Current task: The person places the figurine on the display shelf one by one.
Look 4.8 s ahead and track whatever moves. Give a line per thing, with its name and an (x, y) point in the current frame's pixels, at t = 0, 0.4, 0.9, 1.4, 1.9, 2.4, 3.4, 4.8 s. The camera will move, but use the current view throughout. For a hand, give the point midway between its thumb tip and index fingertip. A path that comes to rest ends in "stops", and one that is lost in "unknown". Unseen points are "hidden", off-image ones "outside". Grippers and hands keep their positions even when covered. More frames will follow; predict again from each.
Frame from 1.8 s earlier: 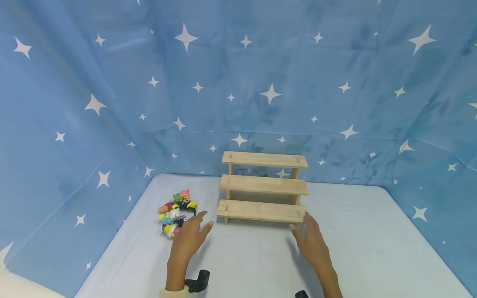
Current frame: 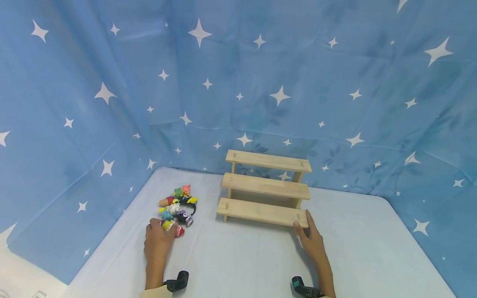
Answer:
pink bear figurine with yellow base: (174, 228) (174, 229) (171, 225) (170, 216) (178, 217) (190, 213) (202, 213) (255, 206)
left hand: (168, 226) (169, 222) (169, 218) (169, 209) (180, 210) (194, 211) (210, 210) (261, 212)

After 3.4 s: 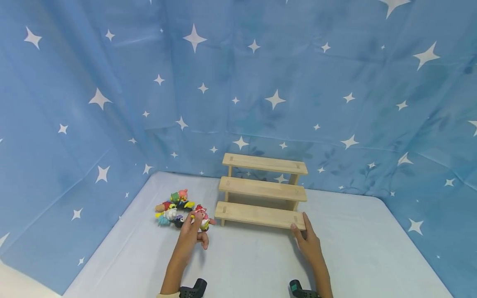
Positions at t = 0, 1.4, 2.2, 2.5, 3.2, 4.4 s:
pink bear figurine with yellow base: (200, 217) (252, 208) (269, 166) (275, 160) (283, 157) (287, 157)
left hand: (207, 213) (258, 215) (276, 169) (281, 162) (287, 160) (290, 161)

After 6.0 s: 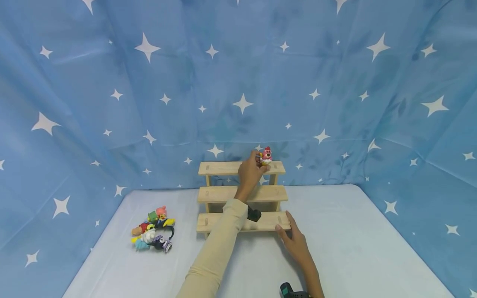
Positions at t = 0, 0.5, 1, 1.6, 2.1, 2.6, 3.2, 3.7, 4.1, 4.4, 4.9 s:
left hand: (270, 160) (270, 160) (270, 160) (268, 159) (264, 163) (252, 175) (230, 187) (213, 202) (210, 216) (207, 229) (195, 225)

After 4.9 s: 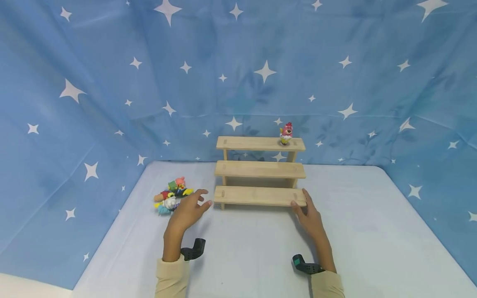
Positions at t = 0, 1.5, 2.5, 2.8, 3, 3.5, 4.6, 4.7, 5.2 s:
yellow Pikachu figurine with white hat: (166, 205) (167, 203) (164, 207) (159, 207) (152, 205) (159, 185) (174, 183) (177, 183) (192, 180)
left hand: (212, 199) (167, 204) (165, 211) (159, 210) (151, 208) (159, 187) (177, 179) (181, 180) (195, 180)

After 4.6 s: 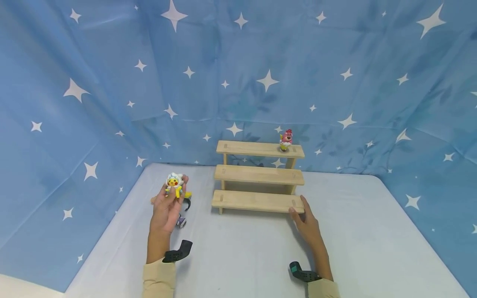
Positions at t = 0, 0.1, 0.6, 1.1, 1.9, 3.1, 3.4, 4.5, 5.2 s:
yellow Pikachu figurine with white hat: (174, 185) (177, 185) (193, 182) (214, 177) (232, 148) (237, 142) stops
left hand: (177, 181) (180, 182) (195, 183) (218, 178) (238, 149) (241, 143) (241, 142) (241, 138) (241, 138)

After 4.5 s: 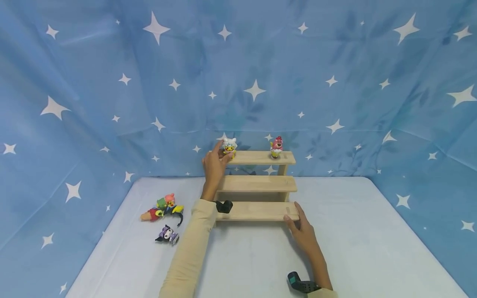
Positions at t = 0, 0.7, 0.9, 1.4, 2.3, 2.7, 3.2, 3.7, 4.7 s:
left hand: (231, 147) (232, 146) (232, 147) (231, 147) (232, 147) (231, 148) (225, 154) (202, 181) (174, 229)

